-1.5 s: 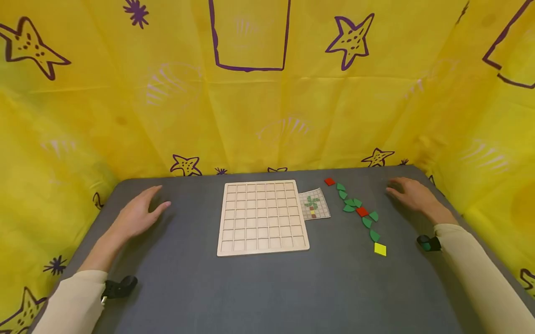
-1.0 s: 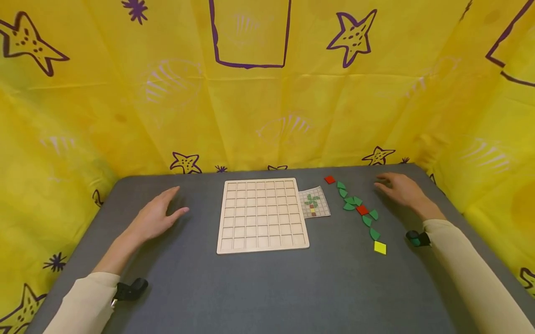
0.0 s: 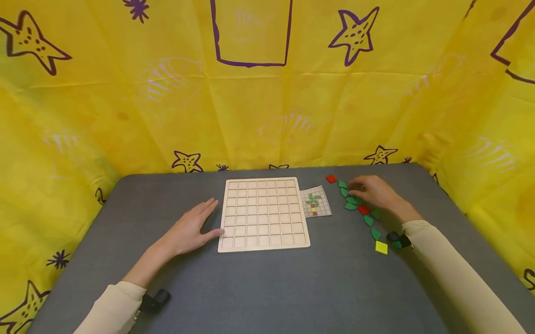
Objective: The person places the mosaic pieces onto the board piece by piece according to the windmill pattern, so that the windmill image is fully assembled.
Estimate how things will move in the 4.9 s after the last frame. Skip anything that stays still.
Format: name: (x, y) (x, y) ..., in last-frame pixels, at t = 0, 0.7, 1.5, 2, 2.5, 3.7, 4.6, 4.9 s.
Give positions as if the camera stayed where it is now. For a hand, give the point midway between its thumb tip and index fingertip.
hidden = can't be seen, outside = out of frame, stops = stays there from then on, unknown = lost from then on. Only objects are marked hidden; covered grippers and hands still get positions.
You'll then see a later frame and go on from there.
green quarter-circle mosaic piece: (344, 192) (343, 191) (343, 191) (346, 189) (347, 188) hidden (303, 179) (296, 183)
left hand: (216, 217) (225, 228) unknown
right hand: (347, 191) (342, 193) (340, 193) (343, 191) (345, 186) (326, 176) (299, 179) (291, 182)

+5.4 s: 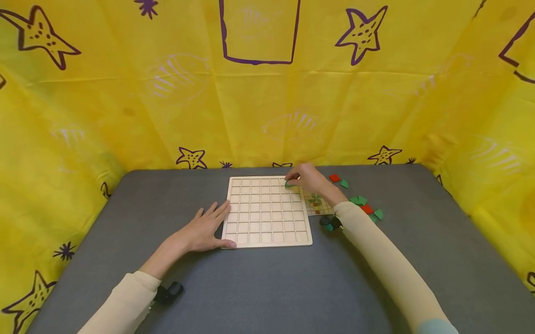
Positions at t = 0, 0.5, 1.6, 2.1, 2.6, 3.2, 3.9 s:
green quarter-circle mosaic piece: (288, 185) (283, 184) (264, 189) stops
right hand: (283, 183) (277, 182) (260, 187) (261, 188) (261, 189) (262, 189) (290, 180)

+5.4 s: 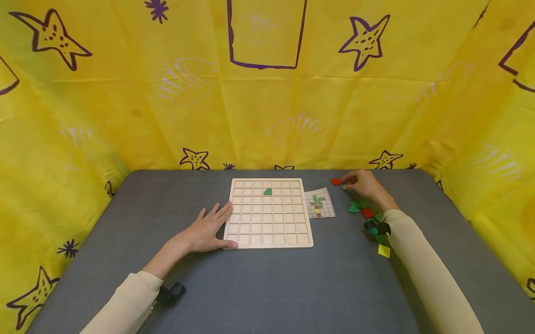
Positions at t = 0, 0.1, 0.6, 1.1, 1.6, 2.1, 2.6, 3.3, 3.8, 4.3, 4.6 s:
green quarter-circle mosaic piece: (344, 186) (344, 186) (345, 187) (346, 185) (343, 182) (334, 177) (322, 177) (299, 182) (288, 185) (276, 193) (271, 198)
right hand: (341, 185) (341, 186) (341, 187) (343, 187) (339, 184) (330, 178) (318, 176) (297, 182) (285, 186) (273, 192) (266, 196)

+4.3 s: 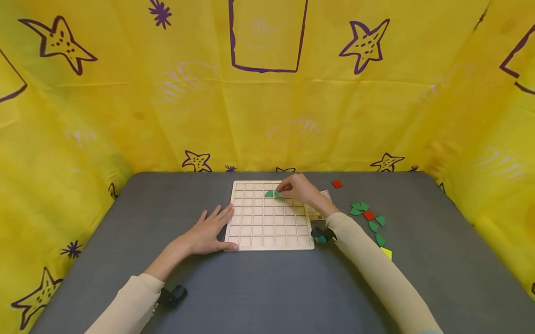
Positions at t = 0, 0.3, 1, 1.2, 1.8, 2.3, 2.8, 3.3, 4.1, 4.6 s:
right hand: (274, 195) (267, 198) (263, 200) (263, 201) (265, 201) (278, 191) (306, 185) (328, 191) (361, 203) (361, 208)

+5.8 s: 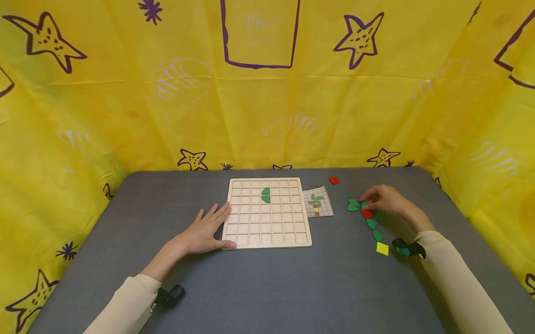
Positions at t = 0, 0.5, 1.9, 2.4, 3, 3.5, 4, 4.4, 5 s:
green quarter-circle mosaic piece: (364, 205) (363, 203) (315, 189) (299, 194) (283, 199) (276, 199) stops
right hand: (363, 206) (363, 203) (314, 187) (297, 193) (281, 197) (273, 197) (273, 199) (277, 196) (298, 191)

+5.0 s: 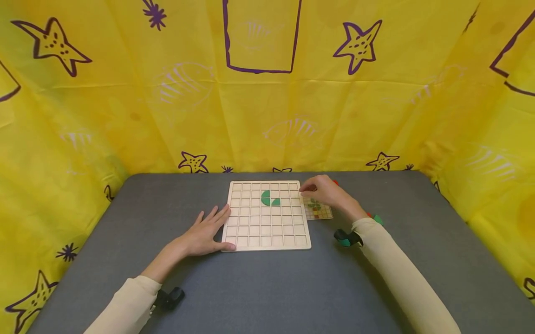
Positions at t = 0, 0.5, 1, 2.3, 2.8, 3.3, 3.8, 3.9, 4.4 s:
green quarter-circle mosaic piece: (352, 205) (352, 205) (352, 205) (348, 195) (334, 189) (320, 185) (303, 190) (300, 192) (286, 198)
right hand: (298, 194) (320, 194) (341, 200) (344, 196) (332, 189) (316, 185) (300, 190) (297, 192) (283, 198)

